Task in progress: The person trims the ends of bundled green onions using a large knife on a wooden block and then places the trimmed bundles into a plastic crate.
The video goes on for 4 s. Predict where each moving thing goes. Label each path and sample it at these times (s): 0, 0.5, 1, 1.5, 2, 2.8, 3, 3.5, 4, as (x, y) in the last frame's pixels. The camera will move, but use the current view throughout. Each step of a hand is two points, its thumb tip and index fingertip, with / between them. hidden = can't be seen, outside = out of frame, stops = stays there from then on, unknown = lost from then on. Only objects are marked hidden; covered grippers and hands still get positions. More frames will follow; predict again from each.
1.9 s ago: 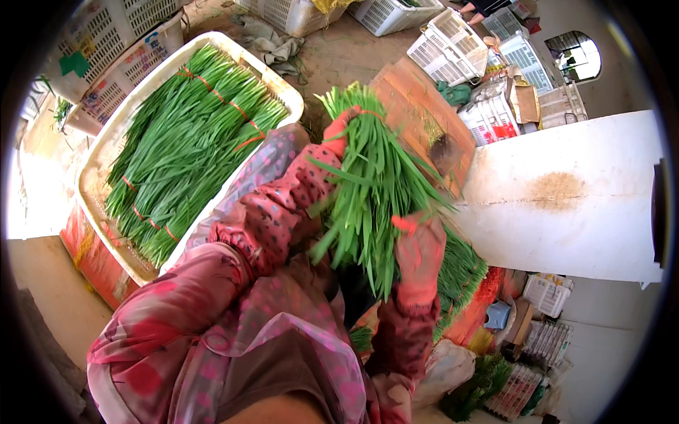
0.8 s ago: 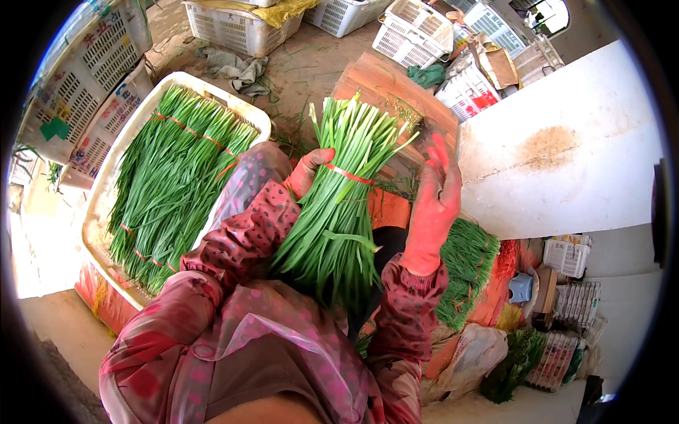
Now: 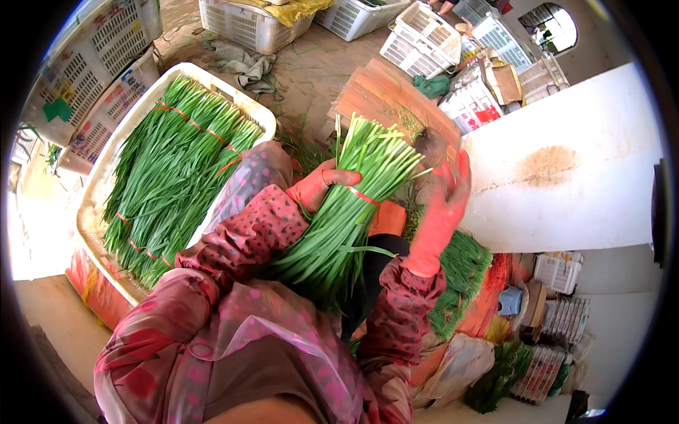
bundle of green onions with red tie: (342, 212) (341, 216) (330, 217) (334, 225) (336, 223) (347, 224) (366, 204) (362, 81) (352, 101)
left hand: (356, 175)/(377, 164) (361, 197)/(368, 155) (345, 186)/(363, 161) (351, 190)/(368, 176) (364, 207)/(354, 158) (369, 228)/(369, 171) (385, 205)/(385, 147) (396, 111)/(417, 87) (377, 131)/(394, 108)
right hand: (425, 171)/(448, 154) (356, 210)/(364, 185) (386, 194)/(411, 172) (461, 176)/(465, 168) (377, 191)/(383, 189) (440, 188)/(417, 186) (483, 190)/(462, 172) (429, 210)/(424, 212) (417, 173)/(411, 176)

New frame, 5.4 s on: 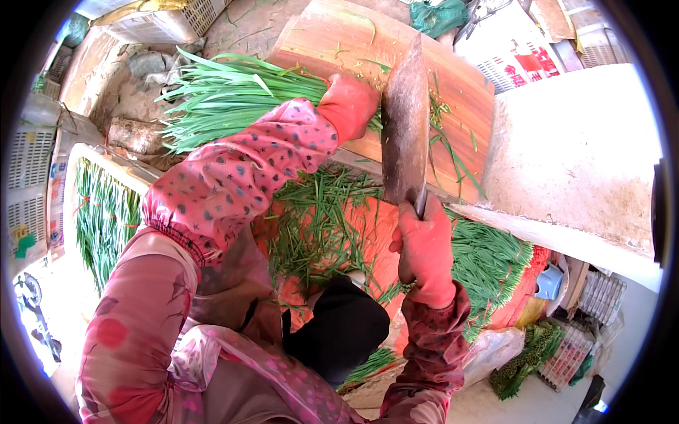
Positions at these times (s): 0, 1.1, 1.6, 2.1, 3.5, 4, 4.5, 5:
bundle of green onions with red tie: (271, 98) (269, 90) (255, 101) (237, 115) (109, 275) (102, 295) (72, 270) (77, 278)
large cleaver with wooden handle: (405, 132) (440, 144) (433, 161) (433, 161) hidden hidden hidden hidden
left hand: (350, 119)/(357, 103) (316, 118)/(330, 56) (173, 30)/(205, 18) (139, 141)/(157, 116) (57, 266)/(61, 235) (95, 279)/(78, 264) (129, 287)/(116, 283) (127, 296)/(114, 285)
right hand: (403, 200)/(403, 206) (435, 183)/(452, 176) (340, 199)/(371, 151) (475, 336)/(489, 271) unknown

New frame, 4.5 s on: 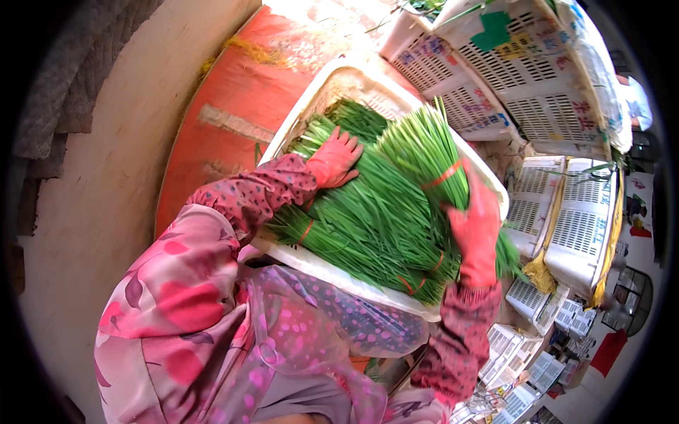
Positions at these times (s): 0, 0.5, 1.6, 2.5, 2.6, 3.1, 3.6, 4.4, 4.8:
bundle of green onions with red tie: (446, 180) (412, 129) (394, 131) stops
left hand: (351, 172)/(356, 146) (342, 166)/(358, 146) (361, 120)/(349, 116) (361, 121)/(352, 117) (359, 119)/(348, 117) (362, 118)/(351, 116) (361, 113)/(346, 113) (355, 131)/(360, 102) (350, 132)/(357, 104)
right hand: (447, 207)/(467, 159) (418, 149)/(425, 102) (417, 136)/(421, 129) (449, 151)/(451, 157) (488, 173)/(484, 175) (437, 167)/(438, 165) (391, 132)/(403, 121) (431, 184)/(432, 186) (432, 170)/(432, 171)

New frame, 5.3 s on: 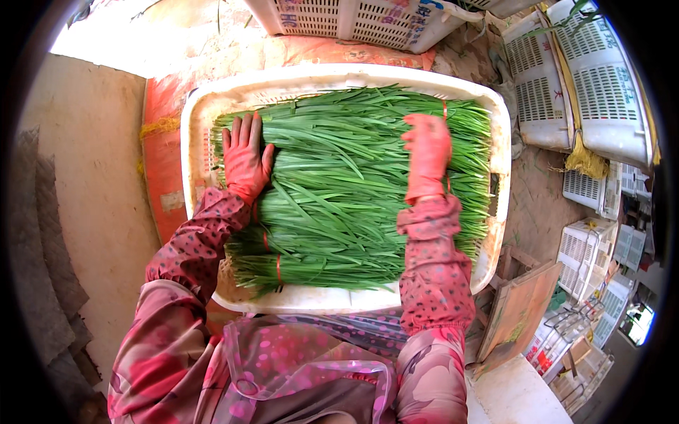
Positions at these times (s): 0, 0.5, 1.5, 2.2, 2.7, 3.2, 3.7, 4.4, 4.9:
left hand: (273, 144)/(258, 112) (272, 139)/(258, 111) (290, 142)/(276, 107) (289, 141)/(276, 107) unknown
right hand: (421, 119)/(414, 121) (467, 160)/(463, 157) (393, 121)/(399, 118) (401, 134)/(404, 138) (399, 132)/(399, 136) (484, 173)/(479, 170) (453, 356)/(453, 348) (392, 341)/(393, 334) (369, 330)/(370, 326)

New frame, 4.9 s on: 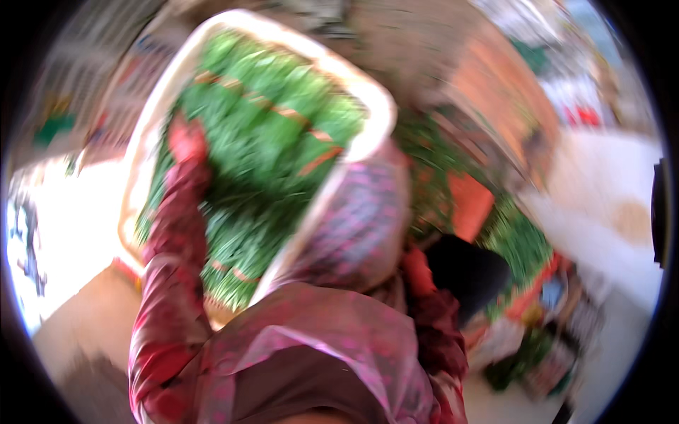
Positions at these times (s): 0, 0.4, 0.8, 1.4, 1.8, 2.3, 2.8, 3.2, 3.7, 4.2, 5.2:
bundle of green onions with long red tie: hidden hidden hidden (506, 274) (506, 274) (510, 262) (492, 268) (484, 253) (558, 266) (533, 244) (471, 272)
bundle of green onions with red tie: hidden hidden (483, 266) (483, 266) (490, 270) (513, 266) (513, 266) (513, 266) hidden hidden hidden
left hand: (192, 120)/(177, 109) (200, 80)/(193, 69) (491, 262)/(505, 243) (485, 298)/(502, 284) (485, 303)/(498, 288) (490, 307)/(497, 294) (493, 302)/(501, 289) (488, 307)/(498, 294) (526, 249)/(520, 242) (500, 241)/(496, 206) (435, 238)/(439, 219)
right hand: (393, 246)/(395, 241) (412, 260)/(414, 248) (471, 295)/(470, 283) (469, 255)/(462, 254) (469, 251)/(466, 249) (511, 252)/(502, 257) (486, 278)/(481, 273) (480, 245)/(486, 248) (524, 259)/(549, 247) (505, 260)/(528, 230) (480, 253)/(481, 227)

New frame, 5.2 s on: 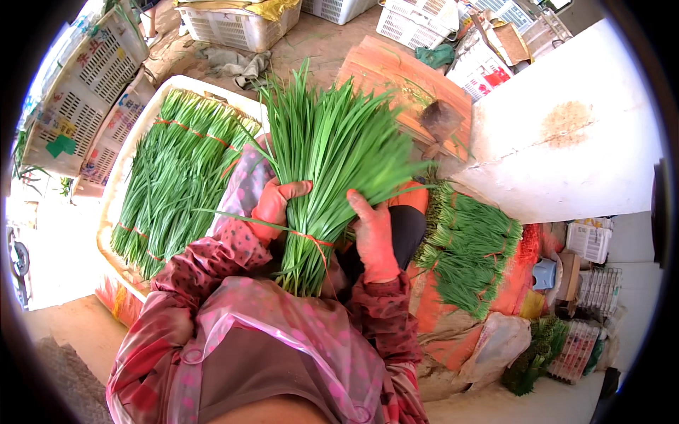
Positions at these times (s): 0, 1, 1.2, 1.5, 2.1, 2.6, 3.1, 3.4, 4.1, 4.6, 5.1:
bundle of green onions with long red tie: (324, 185) (327, 187) (337, 178) (338, 171) (332, 187) (337, 190) (345, 191) (330, 189) stops
left hand: (307, 184)/(316, 176) (305, 182)/(321, 181) (322, 159)/(336, 165) (338, 181)/(337, 155) (323, 192)/(330, 176) (337, 194)/(338, 174) (348, 207)/(349, 184) (336, 198)/(339, 181) (333, 193)/(336, 175) (339, 193)/(341, 178) (337, 192)/(340, 179)
right hand: (359, 193)/(363, 179) (410, 170)/(407, 164) (368, 190)/(346, 181) (333, 194)/(355, 178) (364, 199)/(368, 188) (359, 201)/(369, 189) (454, 178)/(460, 173) (447, 204)/(440, 200) (346, 202)/(360, 199) (355, 202)/(356, 202) (351, 201)/(361, 195)

